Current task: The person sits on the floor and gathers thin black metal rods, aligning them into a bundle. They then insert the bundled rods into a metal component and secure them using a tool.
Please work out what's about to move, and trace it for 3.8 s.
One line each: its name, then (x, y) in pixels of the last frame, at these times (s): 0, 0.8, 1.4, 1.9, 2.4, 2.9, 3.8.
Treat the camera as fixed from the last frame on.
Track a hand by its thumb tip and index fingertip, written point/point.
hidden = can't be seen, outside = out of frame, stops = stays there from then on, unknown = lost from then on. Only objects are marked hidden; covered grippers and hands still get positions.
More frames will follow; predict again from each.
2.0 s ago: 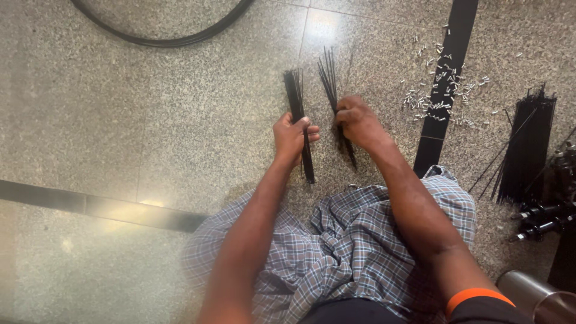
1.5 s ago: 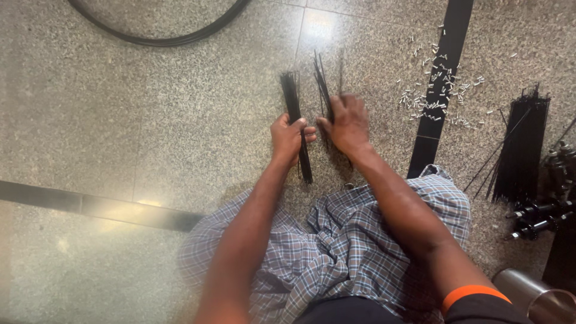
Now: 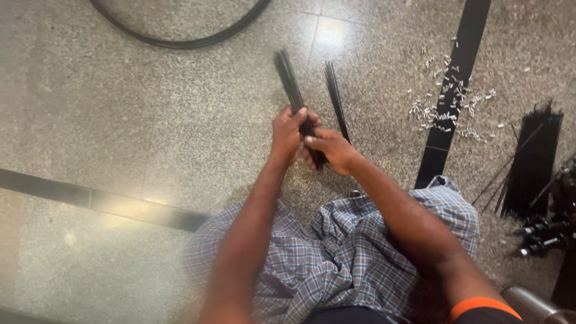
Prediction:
bundle of thin black metal spokes: (300, 110) (326, 129) (324, 129) (323, 130) (323, 131) (323, 131) (310, 125)
left hand: (304, 107)/(308, 109) (331, 131)/(336, 129) (331, 130)/(334, 128) (330, 129)/(335, 128) (330, 130)/(333, 129) (331, 129)/(336, 126) (317, 123)/(318, 122)
right hand: (309, 139)/(306, 145) (334, 110)/(338, 115) (336, 109)/(341, 116) (341, 107)/(339, 114) (341, 108)/(339, 117) (339, 108)/(336, 112) (350, 103)/(347, 109)

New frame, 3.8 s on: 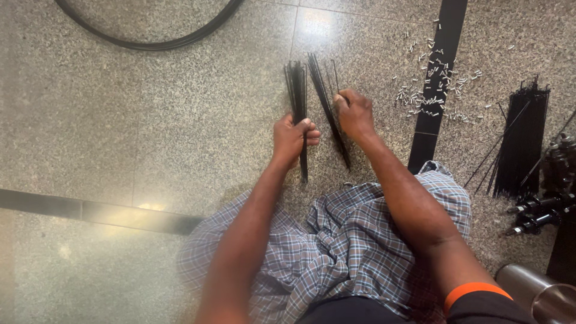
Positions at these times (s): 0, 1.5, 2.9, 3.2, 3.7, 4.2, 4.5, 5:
bundle of thin black metal spokes: (301, 121) (306, 123) (312, 127) (293, 121) (297, 125) (294, 128) (296, 127) (306, 126)
second bundle of thin black metal spokes: (330, 112) (341, 112) stops
left hand: (307, 119)/(308, 119) (313, 122)/(314, 122) (318, 124)/(323, 124) (299, 119)/(300, 117) (302, 122)/(301, 116) (300, 122)/(299, 123) (303, 122)/(302, 123) (310, 123)/(313, 122)
right hand: (339, 98)/(337, 104) (338, 103)/(340, 99) (326, 105)/(327, 112) (341, 94)/(338, 99) (374, 77)/(370, 79) (332, 124)/(327, 127) (327, 125)/(344, 98) (332, 103)/(336, 97)

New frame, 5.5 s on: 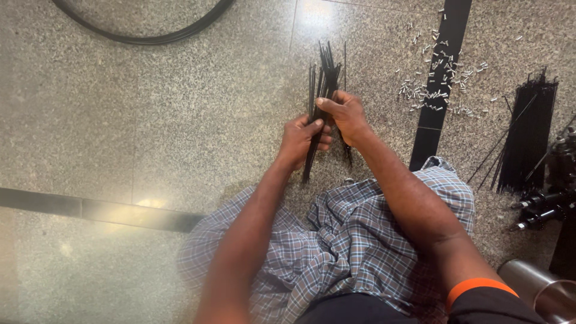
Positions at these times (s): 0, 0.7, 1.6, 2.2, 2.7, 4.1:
bundle of thin black metal spokes: (317, 122) (310, 122) (310, 121) (309, 122) (310, 121) (295, 120)
left hand: (320, 119)/(325, 121) (318, 119)/(324, 115) (319, 121)/(322, 119) (318, 120)/(321, 120) (317, 121)/(321, 118) (301, 115)/(300, 113)
right hand: (320, 101)/(325, 105) (323, 101)/(326, 105) (325, 100)/(326, 102) (326, 100)/(329, 103) (330, 95)/(327, 98) (358, 103)/(349, 115)

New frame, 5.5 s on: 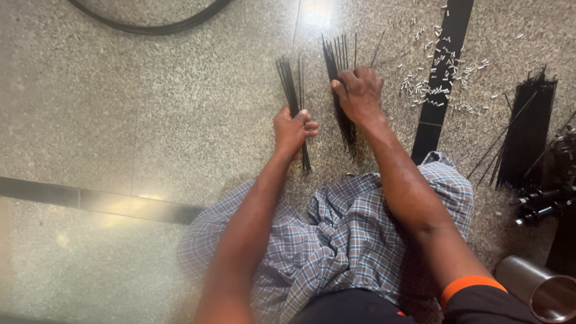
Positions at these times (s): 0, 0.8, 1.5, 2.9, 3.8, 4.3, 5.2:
bundle of thin black metal spokes: (296, 115) (301, 115) (308, 119) (312, 120) (296, 116) (297, 116) (317, 122)
left hand: (304, 111)/(302, 109) (310, 109)/(310, 108) (317, 114)/(319, 115) (317, 115)/(323, 116) (301, 109)/(303, 108) (303, 110)/(305, 111) (320, 116)/(328, 118)
right hand: (334, 84)/(341, 79) (330, 105)/(328, 96) (339, 83)/(339, 96) (325, 96)/(325, 101) (335, 89)/(330, 93) (334, 108)/(351, 92) (326, 91)/(329, 96)

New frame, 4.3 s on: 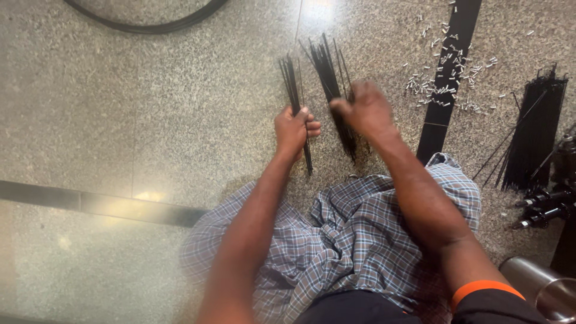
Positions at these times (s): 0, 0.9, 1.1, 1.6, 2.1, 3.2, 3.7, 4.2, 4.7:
bundle of thin black metal spokes: (298, 114) (318, 120) (317, 121) (315, 120) (316, 119) (311, 118) (310, 117) (301, 116) (316, 118)
left hand: (305, 108)/(306, 109) (322, 114)/(330, 117) (324, 115)/(328, 117) (324, 115)/(328, 116) (325, 115)/(328, 114) (321, 115)/(323, 115) (319, 113)/(321, 114) (307, 110)/(308, 111) (325, 115)/(327, 115)
right hand: (336, 106)/(354, 90) (328, 89)/(330, 94) (328, 89)/(330, 96) (332, 89)/(334, 95) (334, 87)/(334, 96) (343, 80)/(337, 86) (368, 59)/(361, 67) (350, 80)/(347, 83) (344, 89)/(342, 90)

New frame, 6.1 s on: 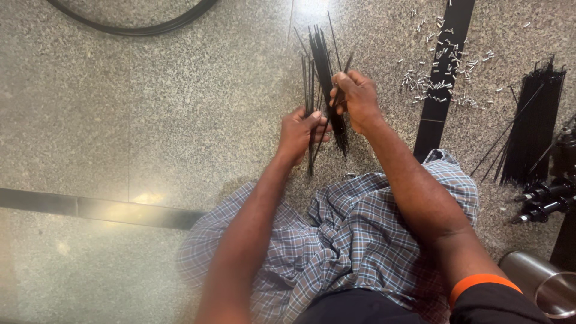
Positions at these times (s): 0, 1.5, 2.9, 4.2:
right hand: (341, 75)/(334, 81) (322, 89)/(324, 96) (329, 84)/(322, 91) (330, 83)/(329, 90)

